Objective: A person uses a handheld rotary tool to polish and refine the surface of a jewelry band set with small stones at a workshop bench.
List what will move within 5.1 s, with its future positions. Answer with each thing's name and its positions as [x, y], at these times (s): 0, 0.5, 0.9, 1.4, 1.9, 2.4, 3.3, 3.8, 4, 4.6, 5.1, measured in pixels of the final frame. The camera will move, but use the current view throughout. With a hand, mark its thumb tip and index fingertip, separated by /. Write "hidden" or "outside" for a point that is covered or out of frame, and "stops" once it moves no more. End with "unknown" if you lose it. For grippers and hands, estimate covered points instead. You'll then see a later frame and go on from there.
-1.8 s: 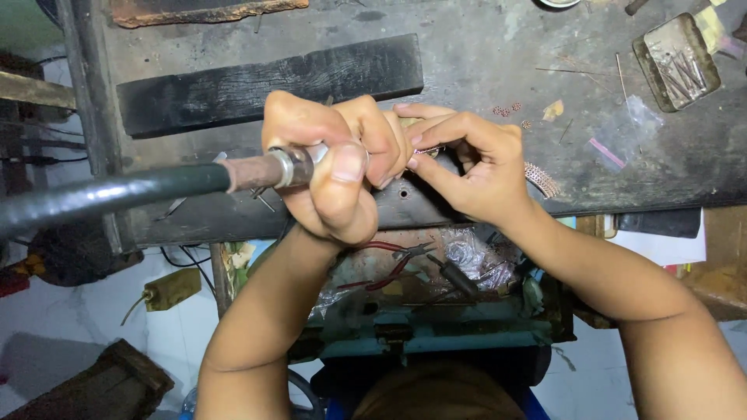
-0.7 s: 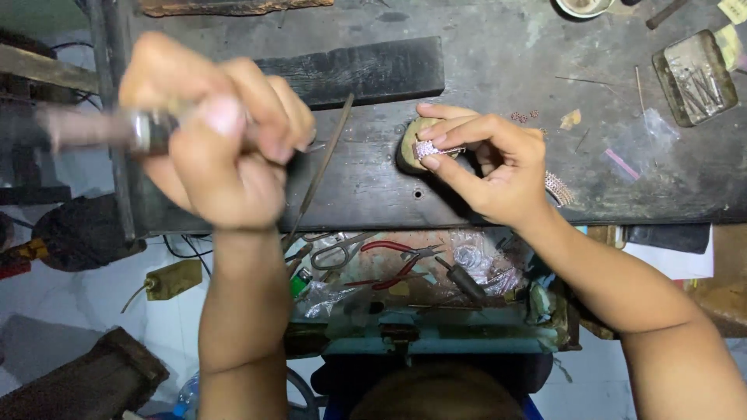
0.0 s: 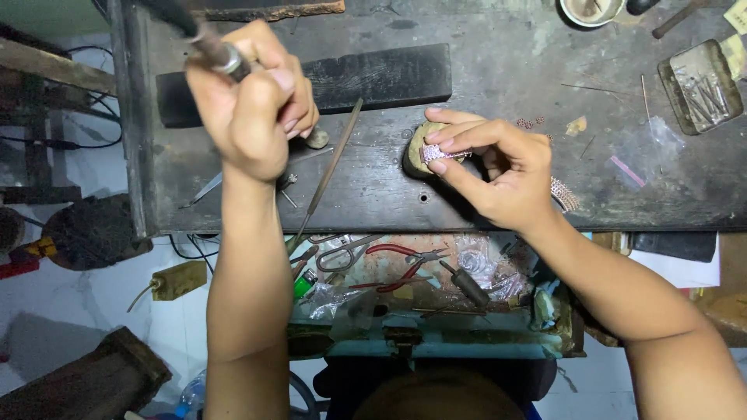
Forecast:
flexible-shaft rotary tool handpiece: [247, 77] [297, 198] [340, 195] [340, 189] [338, 189] [356, 163] [305, 148] [319, 147] [321, 148] [367, 142] [393, 134]
left hand: [281, 69]/[285, 88] [348, 193]/[351, 201] [390, 191]/[385, 197] [389, 184]/[384, 192] [388, 185]/[386, 191] [402, 168]/[391, 162] [333, 136]/[342, 140] [349, 139]/[356, 142] [354, 139]/[360, 142] [416, 146]/[396, 131] [433, 147]/[421, 129]

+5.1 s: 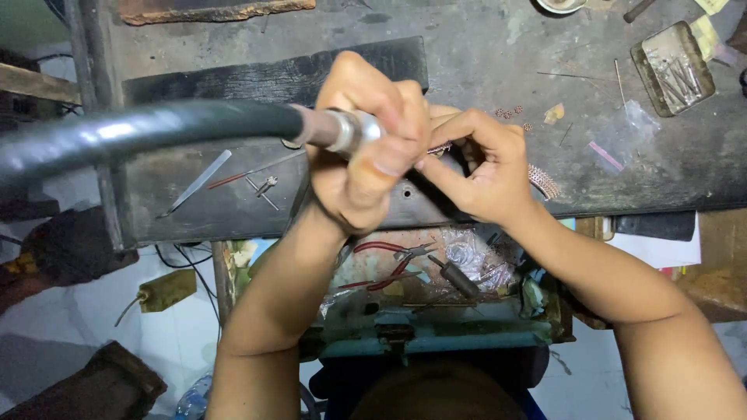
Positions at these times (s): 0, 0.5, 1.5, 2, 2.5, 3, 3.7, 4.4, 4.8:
flexible-shaft rotary tool handpiece: [364, 132] [349, 84] [370, 93] [384, 124] [355, 153] [367, 166] [311, 133] [348, 155] [367, 180]
left hand: [405, 144]/[393, 126] [345, 93]/[330, 40] [368, 99]/[321, 24] [377, 150]/[384, 89] [350, 170]/[377, 142] [368, 191]/[401, 171] [293, 153]/[328, 115] [341, 174]/[368, 141] [377, 207]/[396, 175]
right hand: [412, 157]/[427, 146] [410, 158]/[411, 132] [409, 156]/[408, 143] [418, 156]/[431, 97] [410, 155]/[419, 100] [413, 153]/[421, 105] [411, 158]/[407, 142] [412, 154]/[411, 146] [410, 155]/[410, 119]

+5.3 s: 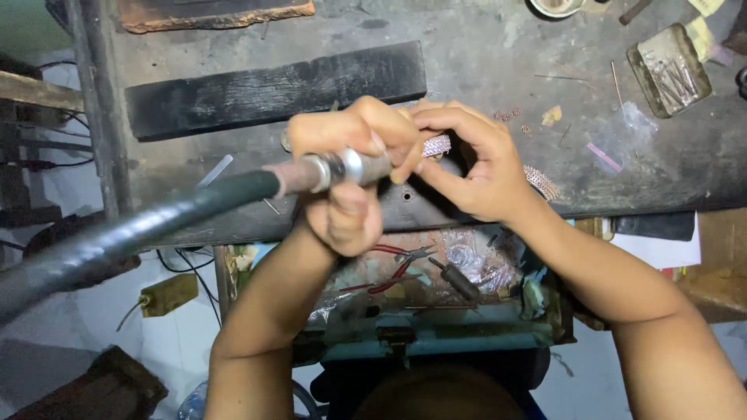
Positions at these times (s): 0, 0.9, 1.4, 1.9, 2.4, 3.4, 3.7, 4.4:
flexible-shaft rotary tool handpiece: [350, 167] [208, 90] [332, 190] [342, 170] [349, 166] [439, 137] [326, 117] [333, 114]
left hand: [346, 187]/[367, 151] [226, 82]/[234, 91] [361, 201]/[351, 164] [370, 180]/[354, 148] [377, 174]/[361, 144] [462, 171]/[453, 126] [322, 146]/[317, 80] [335, 130]/[337, 92]
right hand: [413, 159]/[412, 125] [412, 157]/[414, 131] [415, 159]/[414, 146] [414, 161]/[415, 147] [414, 160]/[416, 149] [425, 168]/[434, 156] [409, 160]/[408, 134] [410, 160]/[411, 144]

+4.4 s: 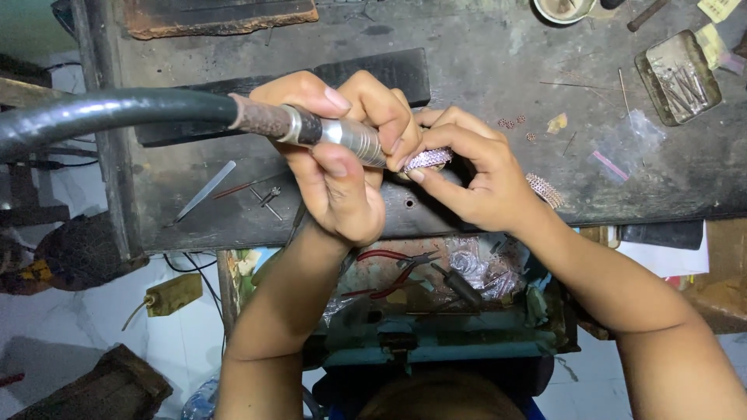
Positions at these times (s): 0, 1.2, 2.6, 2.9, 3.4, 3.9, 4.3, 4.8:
flexible-shaft rotary tool handpiece: [330, 132] [335, 146] [429, 162] [413, 157] [326, 122] [355, 122] [361, 121] [363, 125]
stone-set jewelry band: [427, 160] [428, 159] hidden [445, 155] [427, 158] [432, 158] stops
left hand: [332, 149]/[335, 109] [341, 158]/[336, 126] [457, 199]/[432, 181] [435, 192]/[421, 183] [321, 145]/[343, 104] [359, 148]/[372, 104] [366, 143]/[375, 105] [365, 154]/[375, 106]
right hand: [411, 169]/[412, 153] [413, 170]/[410, 148] [418, 177]/[442, 167] [423, 165]/[428, 160] [408, 168]/[407, 152] [411, 168]/[417, 151] stops

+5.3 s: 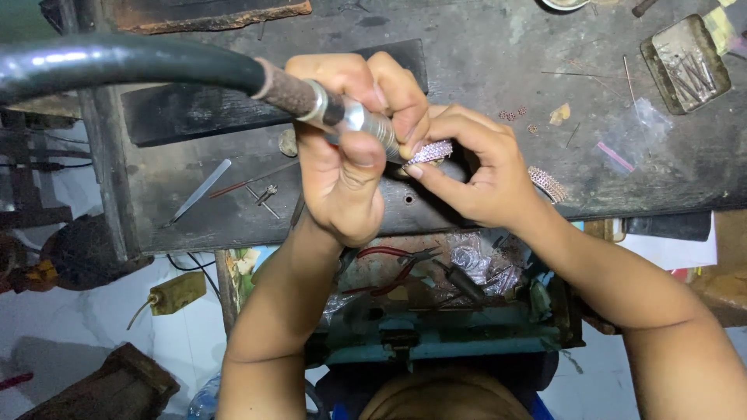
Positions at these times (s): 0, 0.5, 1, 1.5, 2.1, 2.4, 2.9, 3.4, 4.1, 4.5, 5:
flexible-shaft rotary tool handpiece: [353, 117] [389, 163] [397, 204] [314, 140] [337, 139] [344, 144] [380, 165] [385, 192] [272, 144] [296, 158] [306, 159]
left hand: [365, 141]/[369, 100] [412, 197]/[409, 171] [428, 263]/[417, 207] [310, 175]/[332, 119] [335, 172]/[355, 122] [345, 179]/[361, 123] [397, 201]/[405, 158] [407, 230]/[413, 202] [246, 172]/[291, 121] [274, 187]/[313, 136] [286, 187]/[323, 138]
right hand: [407, 164]/[411, 145] [410, 162]/[415, 133] [413, 167]/[428, 151] [407, 165]/[403, 151] [409, 163]/[408, 155] [409, 164]/[410, 156] [410, 161]/[415, 135] [411, 163]/[415, 134] [399, 165]/[409, 145] [401, 169]/[405, 144] [398, 168]/[401, 152]

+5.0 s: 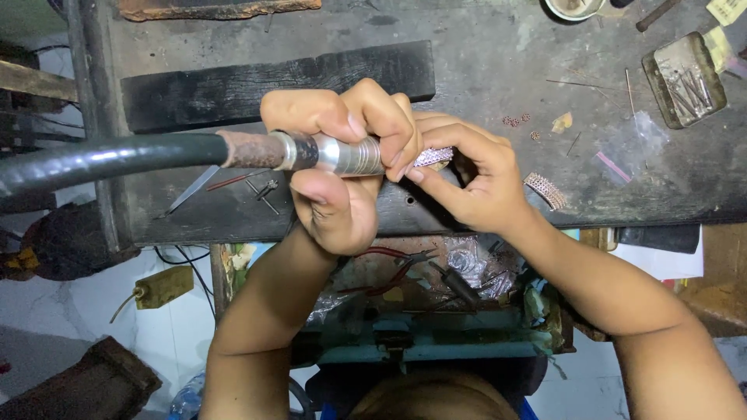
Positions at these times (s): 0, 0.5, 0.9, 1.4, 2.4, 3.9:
flexible-shaft rotary tool handpiece: [327, 154] [362, 161] [426, 159] [400, 153] [199, 98] [308, 214]
left hand: [307, 182]/[343, 134] [378, 185]/[383, 146] [440, 211]/[452, 156] [402, 200]/[422, 167] [216, 80]/[227, 85] [337, 219]/[350, 215]
right hand: [405, 168]/[409, 153] [406, 170]/[410, 158] [417, 171]/[441, 171] [411, 167]/[426, 167] [409, 165]/[403, 152] [409, 165]/[405, 151]

